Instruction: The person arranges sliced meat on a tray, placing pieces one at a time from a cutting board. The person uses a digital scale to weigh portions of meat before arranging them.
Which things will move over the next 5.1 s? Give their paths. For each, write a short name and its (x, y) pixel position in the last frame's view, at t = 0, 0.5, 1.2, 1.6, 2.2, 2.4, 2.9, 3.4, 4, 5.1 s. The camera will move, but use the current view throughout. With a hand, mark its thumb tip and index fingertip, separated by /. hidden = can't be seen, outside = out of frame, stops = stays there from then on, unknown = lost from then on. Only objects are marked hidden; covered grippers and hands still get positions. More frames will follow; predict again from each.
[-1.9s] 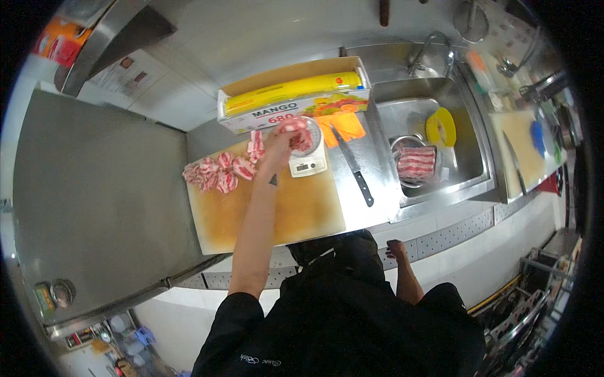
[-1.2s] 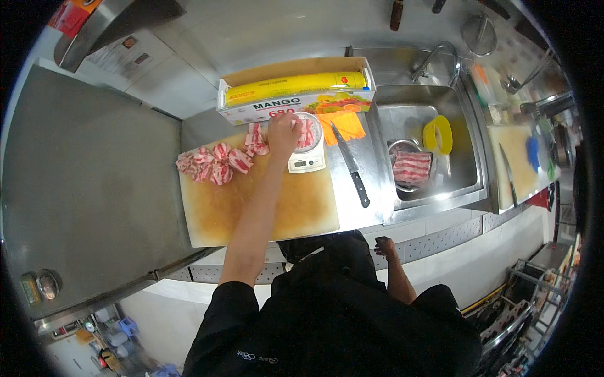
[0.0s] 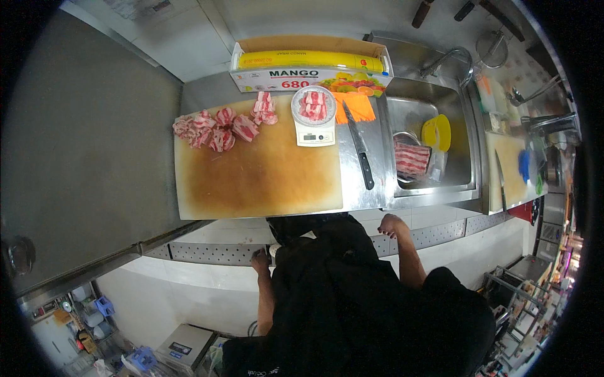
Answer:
bunch of marbled meat slices: (313, 106) (307, 105) (311, 106) (318, 104) (331, 131) (325, 134) (310, 105) stops
small marbled meat piece: hidden hidden hidden hidden hidden hidden (293, 193) (305, 204) (321, 177) (321, 177)
left hand: (262, 247)/(260, 249) (267, 259)/(265, 262) (253, 258)/(255, 259) (276, 157)/(266, 145) (335, 144)/(335, 150) (326, 147)/(325, 160) (296, 188)/(306, 194) (308, 205)/(309, 200) (284, 222)/(278, 225) (253, 281)/(256, 283)
right hand: (376, 230)/(382, 232) (323, 110)/(323, 98) (312, 98)/(311, 88) (327, 92)/(322, 93) (325, 122)/(318, 124) (321, 124)/(314, 126) (313, 94)/(314, 93) (331, 98)/(332, 91) (351, 149)/(350, 147) (318, 111)/(308, 90)

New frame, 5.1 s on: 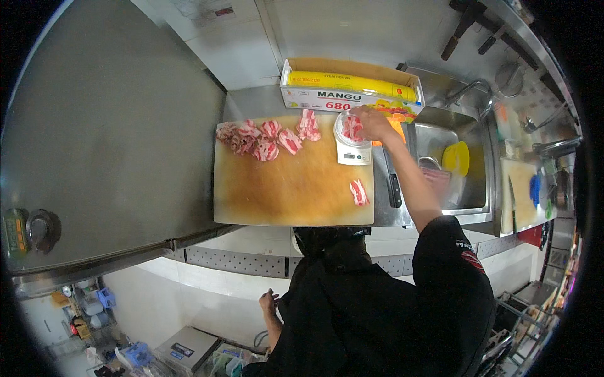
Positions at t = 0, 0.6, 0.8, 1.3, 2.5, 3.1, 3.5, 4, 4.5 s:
black-handled kitchen knife: (391, 172) (391, 172) (391, 172) (391, 172) (450, 205) (471, 236) (452, 209) (449, 201) (437, 185)
clear plastic bag: (441, 184) (441, 184) (441, 184) (441, 184) (441, 184) (433, 182) (429, 181) (423, 180) (432, 179)
bunch of marbled meat slices: (353, 128) (356, 128) (289, 140) (226, 150) (254, 156) stops
left hand: (269, 288)/(272, 291) (284, 296)/(286, 300) (282, 294)/(285, 298) (273, 297)/(276, 298) (427, 213)/(422, 219) (424, 189)/(422, 186) (416, 171)/(413, 172) (411, 176)/(407, 175) (419, 185)/(418, 183)
right hand: (360, 133)/(352, 113) (352, 134)/(351, 120) (295, 144)/(291, 127) (230, 159)/(220, 147) (444, 221)/(448, 218) (467, 238)/(466, 238) (448, 218)/(448, 212) (449, 214)/(452, 205) (437, 194)/(438, 190)

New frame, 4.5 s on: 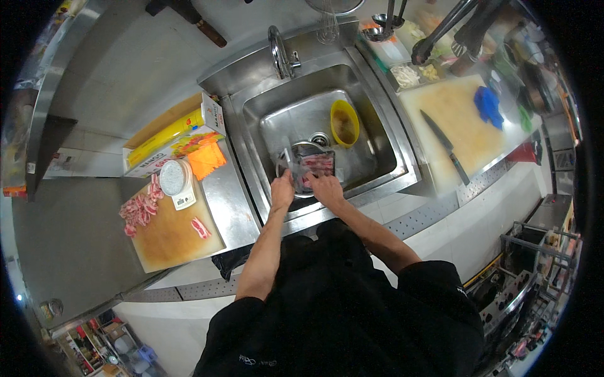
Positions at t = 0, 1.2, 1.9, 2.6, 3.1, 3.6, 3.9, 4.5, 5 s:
black-handled kitchen knife: (302, 173) (222, 184) (223, 192) stops
black tray of sliced meat: (317, 165) (309, 173) (312, 171) (314, 173) (319, 177) (326, 169) (332, 170) (253, 260) (239, 250)
clear plastic bag: (306, 164) (308, 172) (308, 173) (311, 175) (316, 180) (324, 168) (315, 168) (233, 278) (232, 283)
left hand: (287, 181)/(287, 178) (320, 196)/(326, 189) (307, 200)/(309, 202) (311, 196)/(313, 199) (295, 191)/(296, 187) (280, 155)/(282, 158) (259, 158)/(266, 166) (236, 296)/(232, 282) (237, 297)/(237, 290)
right hand: (311, 181)/(311, 177) (242, 203)/(234, 187) (317, 182)/(322, 179) (323, 182)/(327, 182) (343, 186)/(339, 183) (362, 175)/(354, 170) (372, 172)/(364, 171) (273, 226)/(267, 227) (251, 239)/(248, 228)

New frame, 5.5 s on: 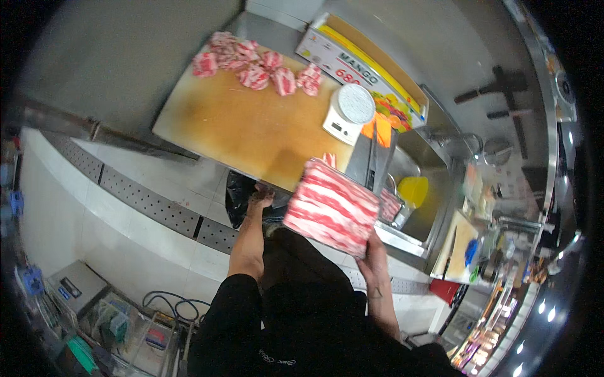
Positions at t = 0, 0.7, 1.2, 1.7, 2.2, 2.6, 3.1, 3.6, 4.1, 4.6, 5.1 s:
black tray of sliced meat: (332, 208) (369, 243) (368, 246) (340, 206) (358, 205) stops
marbled meat slice: hidden hidden hidden hidden hidden hidden hidden hidden hidden (373, 192) (394, 156)
long marbled meat slice: hidden hidden hidden hidden hidden hidden (370, 189) (379, 210) (409, 206) (387, 207) (367, 219)
left hand: (263, 195)/(254, 185) (286, 213)/(291, 207) (363, 182)/(366, 181) (366, 163)/(373, 163) (371, 170)/(381, 165) (345, 214)/(352, 204) (346, 218)/(359, 188) (338, 206)/(353, 178) (358, 197)/(357, 182) (374, 190)/(374, 196) (403, 135)/(403, 137)
right hand: (369, 227)/(359, 217) (377, 268)/(373, 258) (370, 272)/(367, 262) (332, 236)/(329, 228) (357, 224)/(358, 219) (363, 192)/(367, 178) (367, 193)/(372, 185) (373, 209)/(378, 205) (416, 211)/(421, 200) (386, 205)/(388, 202) (373, 216)/(374, 213)

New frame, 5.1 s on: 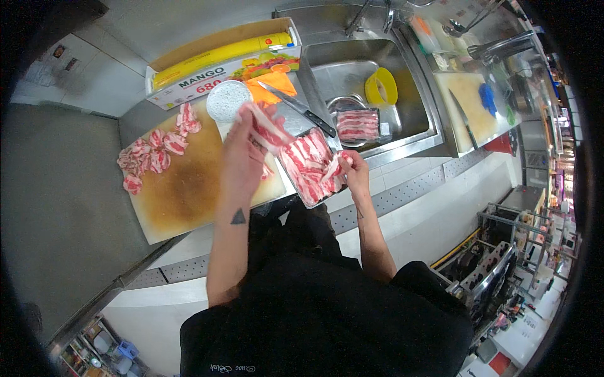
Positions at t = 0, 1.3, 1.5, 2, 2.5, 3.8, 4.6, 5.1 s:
marbled meat slice: (266, 128) (228, 103) stops
long marbled meat slice: (337, 166) (321, 161) (314, 156) (310, 167) (309, 162) (232, 96) (229, 101) (229, 101)
left hand: (246, 112)/(258, 105) (294, 159)/(293, 143) (310, 170)/(315, 160) (294, 157)/(302, 155) (315, 176)/(312, 164) (228, 238)/(223, 231) (231, 228)/(224, 219) (234, 237)/(226, 229)
right hand: (339, 159)/(339, 155) (326, 155)/(326, 147) (314, 142)/(314, 135) (333, 181)/(330, 176) (316, 166)/(317, 149) (236, 88)/(232, 81) (263, 203)/(263, 197) (265, 184)/(264, 178)

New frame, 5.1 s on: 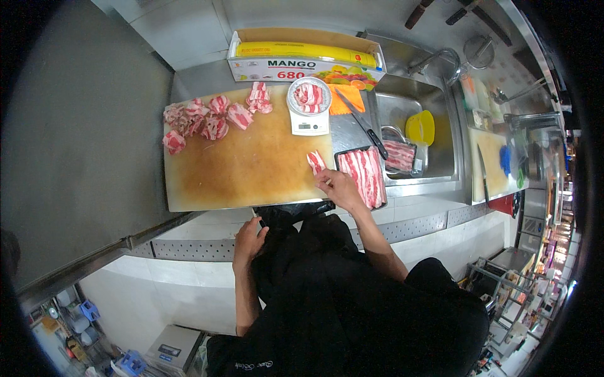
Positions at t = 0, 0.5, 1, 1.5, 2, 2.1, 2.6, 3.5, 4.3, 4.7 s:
long marbled meat slice: (309, 96) (308, 97) (308, 97) (315, 74) (336, 97) (346, 116) (370, 160) (374, 122) (311, 96) (308, 93)
small meat scrap: hidden hidden hidden hidden hidden hidden (333, 174) (293, 191) (245, 228) (270, 209)
left hand: (266, 227)/(258, 218) (264, 227)/(255, 217) (257, 231)/(249, 222) (251, 222)/(244, 212) (317, 123)/(322, 116) (331, 119)/(336, 114) (332, 181)/(338, 166) (298, 185)/(301, 196) (249, 231)/(247, 228) (271, 206)/(267, 201)
right hand: (318, 183)/(318, 178) (308, 91)/(325, 92) (306, 91)/(318, 91) (318, 73)/(325, 75) (351, 89)/(344, 97) (357, 111)/(349, 119) (380, 154)/(374, 160) (378, 100)/(374, 110) (307, 92)/(312, 86) (319, 120)/(323, 112)

